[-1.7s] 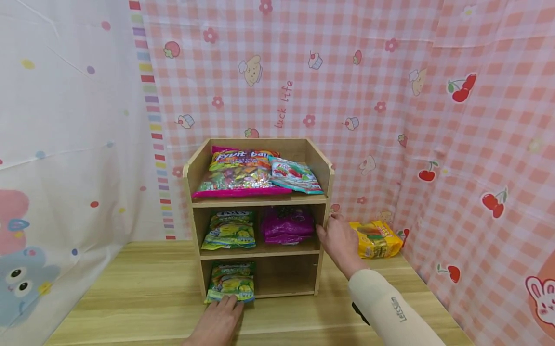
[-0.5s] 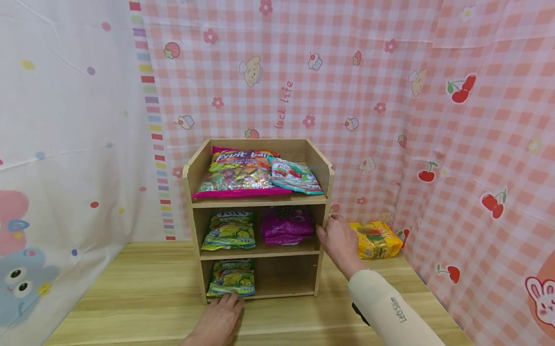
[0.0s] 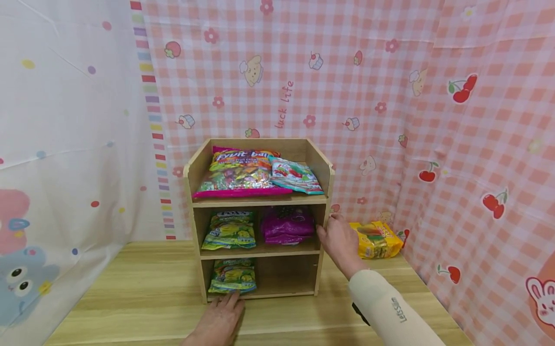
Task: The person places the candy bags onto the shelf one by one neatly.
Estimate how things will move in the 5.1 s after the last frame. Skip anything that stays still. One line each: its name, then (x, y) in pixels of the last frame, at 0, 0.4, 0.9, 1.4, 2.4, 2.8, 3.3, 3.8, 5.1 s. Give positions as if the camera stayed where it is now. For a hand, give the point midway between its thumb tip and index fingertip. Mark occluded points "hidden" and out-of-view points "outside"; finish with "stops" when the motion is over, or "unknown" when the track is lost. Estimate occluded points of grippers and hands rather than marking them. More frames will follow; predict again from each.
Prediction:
left hand: (243, 308) (244, 307) (240, 301) (222, 290) (201, 231) (200, 237) stops
right hand: (319, 225) (319, 224) (319, 225) (319, 226) (319, 227) (318, 226) (356, 247) (357, 248) (360, 263)

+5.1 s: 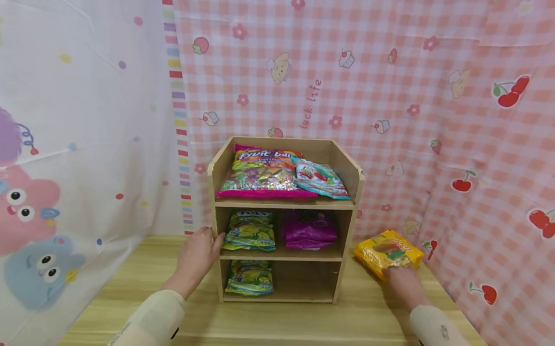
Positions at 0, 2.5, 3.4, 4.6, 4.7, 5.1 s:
yellow Lot 100 mango candy bag: (388, 253) hidden (370, 293) (379, 284) (379, 285) (356, 289)

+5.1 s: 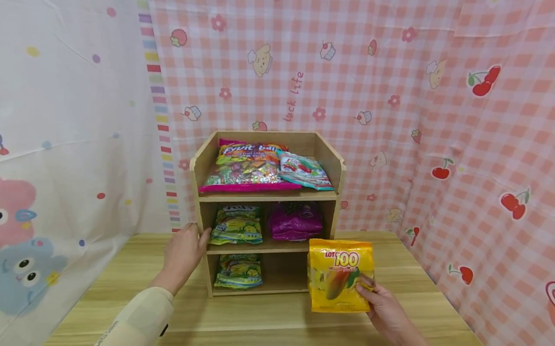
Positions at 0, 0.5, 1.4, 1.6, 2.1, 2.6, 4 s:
yellow Lot 100 mango candy bag: (341, 277) (300, 294) (295, 275) (295, 275) (294, 277) (292, 269) hidden
right hand: (350, 274) (314, 291) (311, 278) (311, 281) (304, 291) (302, 279) unknown

